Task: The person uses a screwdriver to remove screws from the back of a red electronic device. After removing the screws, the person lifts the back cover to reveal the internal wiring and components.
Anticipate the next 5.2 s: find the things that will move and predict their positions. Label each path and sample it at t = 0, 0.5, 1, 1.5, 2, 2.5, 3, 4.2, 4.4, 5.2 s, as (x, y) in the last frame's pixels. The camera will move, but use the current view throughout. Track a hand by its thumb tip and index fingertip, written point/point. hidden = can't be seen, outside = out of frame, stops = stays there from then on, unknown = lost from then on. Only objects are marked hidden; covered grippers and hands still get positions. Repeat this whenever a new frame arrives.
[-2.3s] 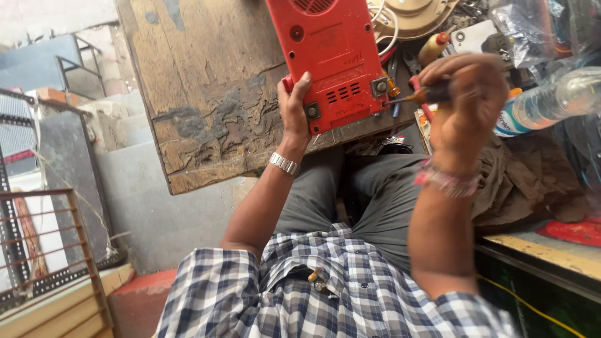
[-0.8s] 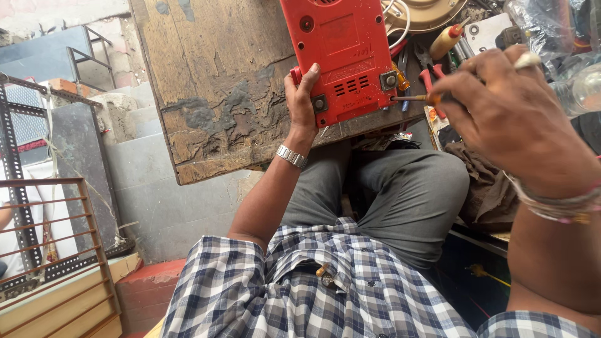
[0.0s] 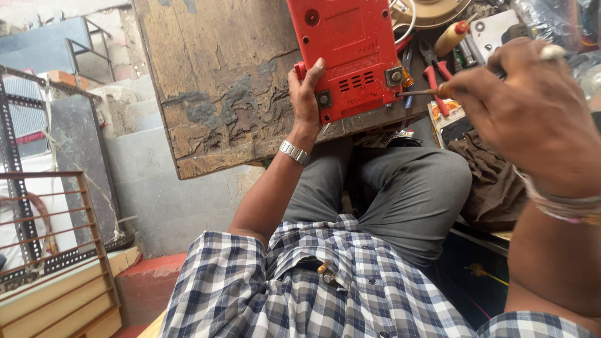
black-handled screwdriver: (446, 92) (444, 95) (457, 90) (452, 91) (462, 89) (463, 94) (398, 133) (362, 135) (350, 141) (386, 139)
right hand: (453, 99)/(464, 79) (447, 107)/(453, 83) (462, 93)/(477, 75) (460, 93)/(481, 72) (467, 97)/(488, 72) (462, 102)/(487, 76) (408, 142)/(418, 135) (362, 150)/(366, 128) (353, 167)/(357, 156) (384, 146)/(409, 126)

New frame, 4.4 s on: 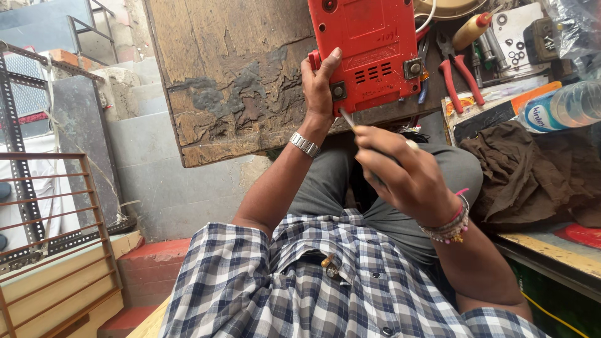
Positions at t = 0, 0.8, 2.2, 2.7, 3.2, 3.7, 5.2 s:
black-handled screwdriver: (361, 133) (399, 133) (367, 110) (357, 110) (367, 112) (365, 109) (371, 104)
right hand: (363, 161)/(368, 149) (395, 140)/(424, 120) (355, 142)/(369, 126) (359, 117)/(359, 93) (355, 127)/(356, 103) (351, 138)/(355, 99) (363, 129)/(371, 85)

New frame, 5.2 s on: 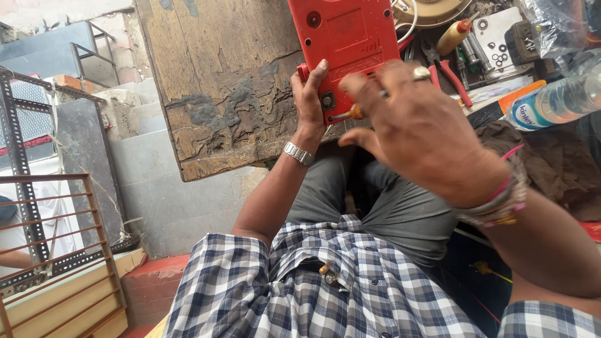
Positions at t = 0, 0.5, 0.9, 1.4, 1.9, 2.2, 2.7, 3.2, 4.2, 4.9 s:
red electronic device: (345, 40) (345, 39) (345, 39) (346, 38) (345, 39) (345, 39) (345, 38) (344, 40) (347, 38) (339, 66)
black-handled screwdriver: (358, 112) (349, 120) (351, 116) (350, 123) (357, 118) (354, 123) (360, 121) (354, 132) (435, 103) (445, 67)
left hand: (320, 64)/(314, 64) (320, 63)/(314, 64) (319, 63)/(314, 63) (319, 64)/(313, 64) (319, 65)/(313, 65) (320, 66)/(314, 66) (319, 65)/(313, 65) (319, 66)/(314, 66) (321, 65)/(316, 65) (324, 120)/(316, 103)
right hand: (351, 136)/(356, 94) (345, 128)/(360, 108) (347, 129)/(350, 110) (350, 132)/(353, 111) (348, 143)/(359, 93) (340, 148)/(336, 105) (352, 142)/(365, 105) (350, 158)/(352, 127) (449, 110)/(455, 95) (439, 76)/(439, 73)

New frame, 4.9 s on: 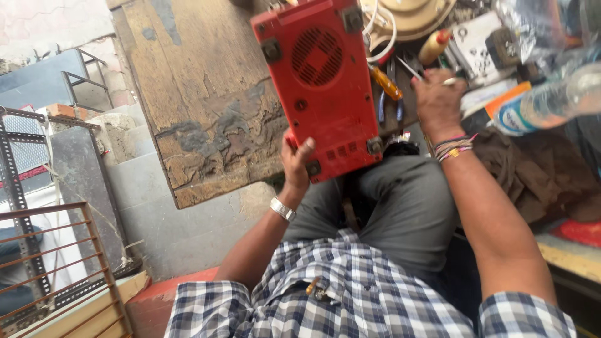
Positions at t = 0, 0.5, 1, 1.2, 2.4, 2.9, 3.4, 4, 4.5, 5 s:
red electronic device: (321, 89) (331, 96) (332, 96) (332, 97) (327, 108) (325, 105) (319, 119) (307, 137) (286, 92) (286, 99)
black-handled screwdriver: (424, 83) hidden hidden hidden (434, 108) (434, 108) (434, 108) (434, 108) hidden hidden
orange-handled screwdriver: (381, 79) (388, 69) hidden hidden (208, 28) (260, 11) (251, 15) outside outside outside
left hand: (310, 142)/(302, 125) (316, 147)/(305, 128) (316, 146)/(305, 127) (316, 147)/(305, 127) (326, 151)/(306, 125) (318, 150)/(303, 125) (312, 150)/(301, 127) (265, 155)/(268, 139) (279, 49)/(288, 11) (394, 54)/(379, 58)
right hand: (420, 89)/(420, 87) (405, 78)/(412, 61) (368, 51)/(391, 27) (329, 53)/(343, 30) (283, 8)/(284, 23) (250, 32)/(260, 45) (235, 58)/(272, 48) outside outside outside

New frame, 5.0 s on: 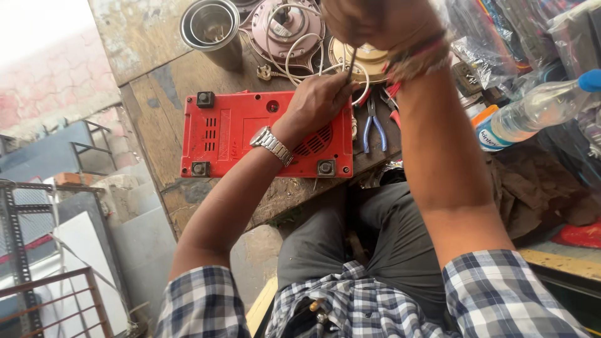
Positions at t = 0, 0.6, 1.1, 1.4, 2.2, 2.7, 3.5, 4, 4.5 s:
red electronic device: (268, 134) (264, 136) (264, 135) (266, 137) (263, 142) (264, 145) stops
orange-handled screwdriver: (355, 52) (347, 34) (347, 36) (348, 56) (344, 52) (343, 56) (349, 47) (360, 40) (360, 44)
left hand: (357, 86)/(346, 90) (351, 84)/(339, 92) (353, 86)/(339, 91) (351, 89)/(347, 88) (352, 90)/(340, 97) (351, 92)/(338, 98) (351, 97)/(337, 100) stops
right hand: outside/(362, 22) outside/(348, 11) outside/(344, 16) outside/(346, 17) outside outside/(342, 12) outside outside outside

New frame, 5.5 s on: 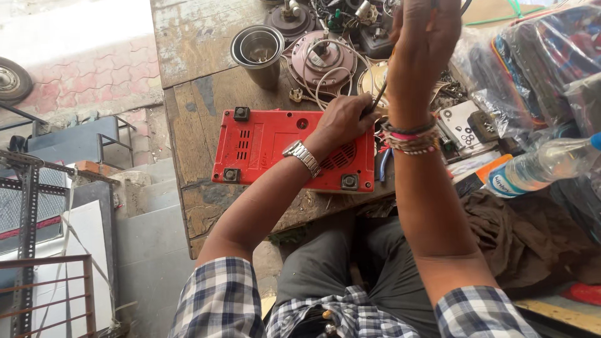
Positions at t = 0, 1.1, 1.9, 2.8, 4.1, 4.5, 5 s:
red electronic device: (294, 150) (295, 147) (299, 150) (297, 151) (296, 148) (314, 152) (313, 148)
orange-handled screwdriver: (387, 83) (388, 54) (391, 43) (377, 51) (448, 155) (422, 153) (400, 155)
left hand: (379, 115)/(365, 112) (377, 113)/(365, 111) (377, 106)/(362, 102) (373, 107)/(358, 105) (248, 127)/(242, 120) (255, 155)/(243, 158) (254, 149)/(239, 147)
right hand: outside/(387, 19) outside/(387, 11) outside outside/(377, 18) (480, 157)/(474, 158) (425, 169)/(430, 162) (399, 175)/(400, 159)

